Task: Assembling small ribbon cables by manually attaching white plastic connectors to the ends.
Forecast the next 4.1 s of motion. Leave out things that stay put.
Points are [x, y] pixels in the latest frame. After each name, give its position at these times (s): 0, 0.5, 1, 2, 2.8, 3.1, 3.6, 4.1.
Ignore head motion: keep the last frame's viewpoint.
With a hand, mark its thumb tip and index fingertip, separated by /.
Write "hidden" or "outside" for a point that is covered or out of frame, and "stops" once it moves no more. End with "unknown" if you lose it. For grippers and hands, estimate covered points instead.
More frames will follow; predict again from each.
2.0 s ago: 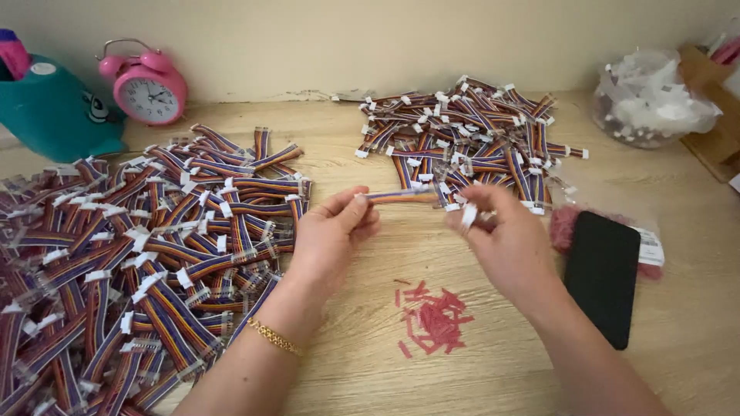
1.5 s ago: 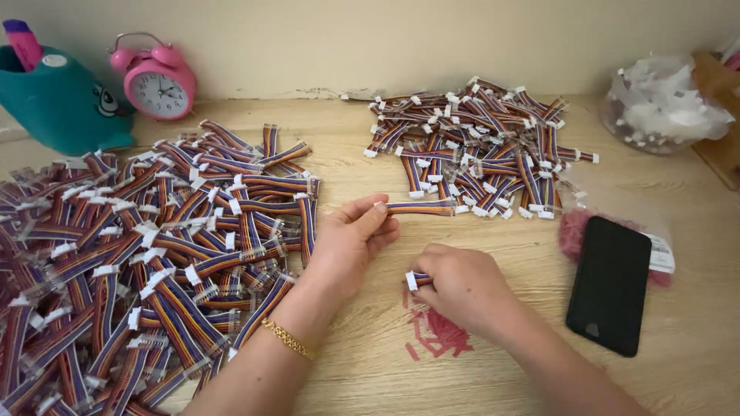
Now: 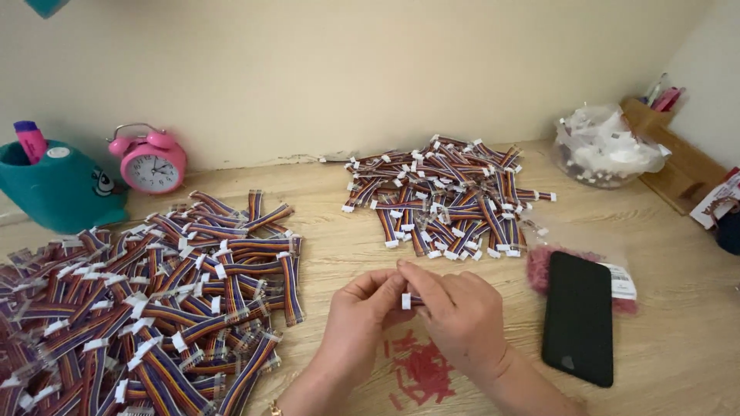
multicolored ribbon cable with white connector: [416, 305] [431, 335] [404, 297] [405, 287] stops
multicolored ribbon cable with white connector: [416, 302] [440, 297] [441, 288] [429, 290] stops
left hand: [401, 278]/[410, 280] [405, 298]/[409, 306] [388, 286]/[398, 278] [391, 280]/[382, 265] stops
right hand: [417, 289]/[406, 263] [425, 303]/[401, 286] [412, 303]/[412, 282] [399, 297]/[399, 278] stops

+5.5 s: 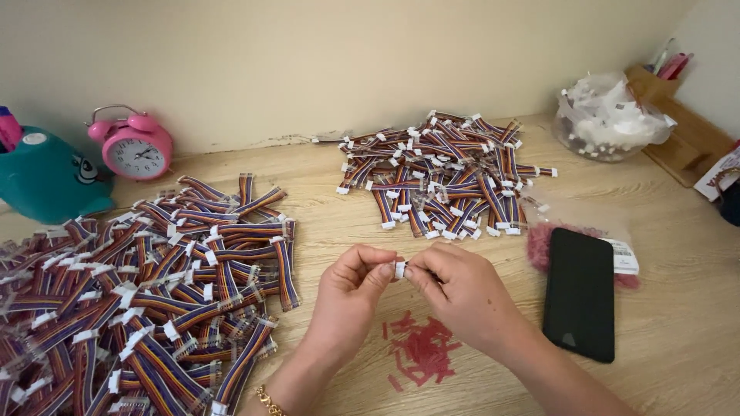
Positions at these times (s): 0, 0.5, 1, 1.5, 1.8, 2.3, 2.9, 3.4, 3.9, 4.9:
multicolored ribbon cable with white connector: [412, 270] [414, 267] [408, 272] [416, 185] [415, 187] [422, 190] [444, 225] [457, 223] [455, 227] [430, 280]
multicolored ribbon cable with white connector: hidden hidden hidden hidden hidden [386, 182] [392, 232] [407, 238] [401, 232] [399, 230]
left hand: [394, 269]/[396, 261] [381, 259]/[380, 245] [384, 262]/[387, 252] [197, 214]/[193, 208] [294, 217]/[290, 190] [338, 223]/[322, 198] [355, 225]/[364, 228] [373, 247]/[380, 245] [364, 239]/[371, 241] [353, 231]/[363, 234]
right hand: [409, 271]/[415, 281] [412, 266]/[413, 277] [404, 272]/[411, 284] [414, 202]/[416, 195] [419, 198]/[421, 193] [414, 204]/[422, 205] [426, 232]/[419, 225] [442, 217]/[439, 232] [438, 225]/[441, 235] [417, 267]/[424, 269]

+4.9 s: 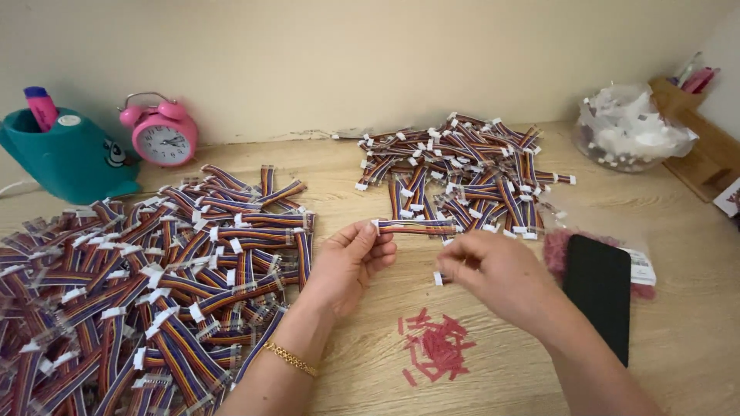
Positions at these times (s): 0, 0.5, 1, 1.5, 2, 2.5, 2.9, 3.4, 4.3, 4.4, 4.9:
multicolored ribbon cable with white connector: [416, 228] [427, 259] [427, 256] [449, 292] [438, 284] [435, 285] [435, 283] [423, 259] [427, 254] [427, 253] [419, 253]
left hand: [371, 226]/[381, 230] [408, 249]/[420, 254] [407, 244]/[416, 259] [420, 254]/[424, 268] [421, 261]/[423, 267] [414, 264]/[422, 270] [410, 262]/[420, 270] [412, 257]/[420, 257] [406, 244]/[410, 245] stops
right hand: [435, 264]/[440, 266] [444, 262]/[438, 271] [434, 269]/[432, 266] [431, 273]/[431, 277] [426, 262]/[429, 270] [425, 272]/[426, 276] [421, 264]/[425, 270] [421, 264]/[421, 268] [426, 266]/[424, 269] [424, 263]/[424, 266] [424, 262]/[418, 261]

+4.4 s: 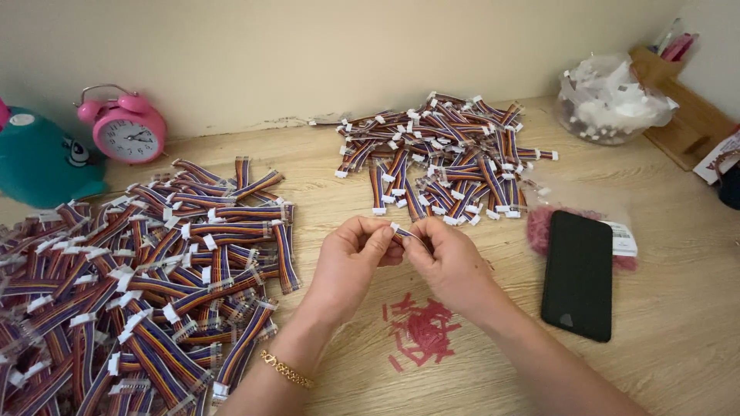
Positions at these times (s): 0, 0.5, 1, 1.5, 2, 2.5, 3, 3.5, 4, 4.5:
multicolored ribbon cable with white connector: [410, 237] [403, 237] [401, 236] [378, 212] [384, 221] [390, 224] [391, 227] [422, 242] stops
left hand: [388, 229]/[393, 230] [388, 230]/[395, 225] [380, 221]/[384, 217] [339, 209]/[342, 207] [347, 212]/[350, 211] [353, 216]/[357, 213] [367, 220]/[369, 218] [387, 229]/[391, 226] [393, 234]/[394, 230] [393, 234]/[394, 230]
right hand: [408, 247]/[408, 250] [407, 246]/[402, 245] [407, 242]/[403, 243] [405, 293]/[403, 295] [407, 281]/[407, 286] [408, 256]/[402, 257] [401, 262]/[398, 238] [403, 247]/[405, 231] [406, 246]/[401, 233] [405, 246]/[397, 229]

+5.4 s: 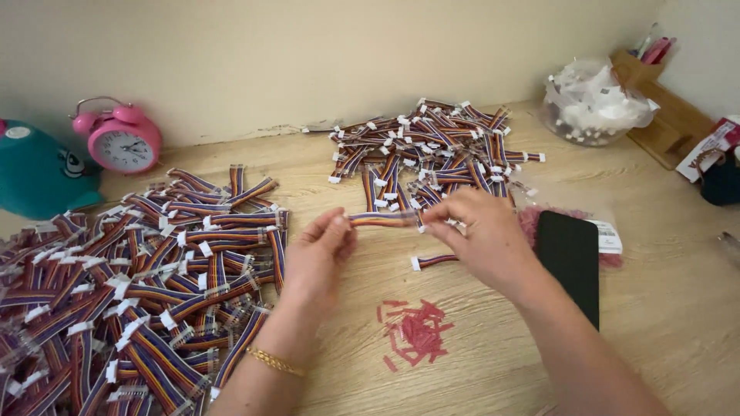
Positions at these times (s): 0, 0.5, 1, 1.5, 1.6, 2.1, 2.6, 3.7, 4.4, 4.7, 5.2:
multicolored ribbon cable with white connector: [442, 259] [417, 259] [395, 233] [398, 235] [398, 234] [392, 239] [434, 252] [467, 270] stops
multicolored ribbon cable with white connector: [384, 220] [385, 218] [375, 228] [377, 228] [377, 228] [379, 227] [249, 218] hidden hidden hidden hidden
multicolored ribbon cable with white connector: hidden hidden hidden hidden hidden hidden hidden [374, 185] [379, 210] [369, 210] [378, 215]
small red plastic strip: [348, 221] [351, 224] [372, 233] hidden hidden hidden hidden hidden hidden hidden hidden
left hand: [342, 219]/[343, 212] [345, 222]/[347, 215] [367, 231]/[371, 223] [375, 236]/[381, 231] [372, 233]/[378, 227] [367, 230]/[371, 224] [224, 193]/[223, 190] [369, 196]/[360, 203] [339, 210]/[348, 207] [332, 209]/[342, 218] [340, 216]/[347, 215]
right hand: [426, 228]/[423, 221] [423, 263]/[424, 260] [393, 235]/[391, 236] [389, 238]/[388, 245] [388, 235]/[389, 244] [383, 240]/[386, 246] [430, 257]/[425, 250] [392, 302]/[402, 299] [381, 326]/[376, 319] [388, 308]/[393, 313] [383, 322]/[387, 316]

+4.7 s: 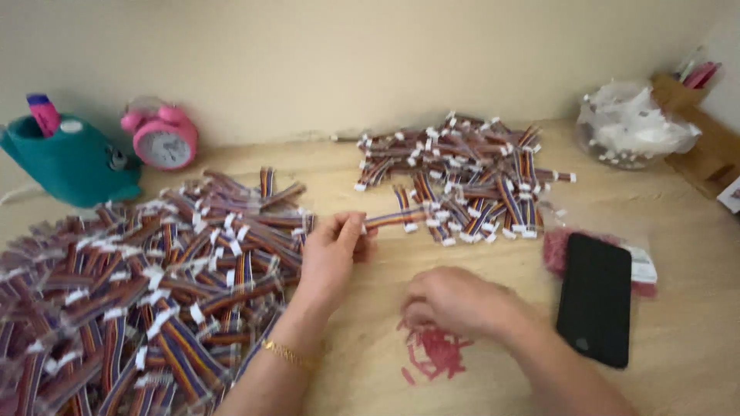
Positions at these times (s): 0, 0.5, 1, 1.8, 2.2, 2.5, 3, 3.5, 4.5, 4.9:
multicolored ribbon cable with white connector: [492, 287] [492, 287] [492, 287] [492, 287] [492, 287] hidden hidden hidden [452, 289] [451, 279]
multicolored ribbon cable with white connector: [394, 218] [403, 224] [409, 229] [403, 237] [400, 236] [408, 245] [425, 256] [425, 254] [398, 225] [401, 221]
small red plastic strip: hidden hidden hidden hidden [413, 241] [411, 246] [405, 252] [403, 250] [365, 230] [372, 233]
left hand: [358, 215]/[367, 225] [365, 223]/[372, 222] [370, 229]/[377, 227] [379, 232]/[387, 231] [382, 232]/[387, 230] [389, 236]/[397, 234] [397, 240]/[402, 227] [397, 240]/[399, 223] [356, 225]/[362, 220] [362, 229]/[368, 222]
right hand: [407, 319]/[412, 324] [402, 332]/[406, 327] [397, 292]/[398, 296] [419, 237]/[417, 245] [410, 253]/[409, 240] [409, 253]/[410, 238] [404, 259]/[409, 244] [401, 257]/[407, 241] [439, 283]/[452, 268] [453, 292]/[456, 283]

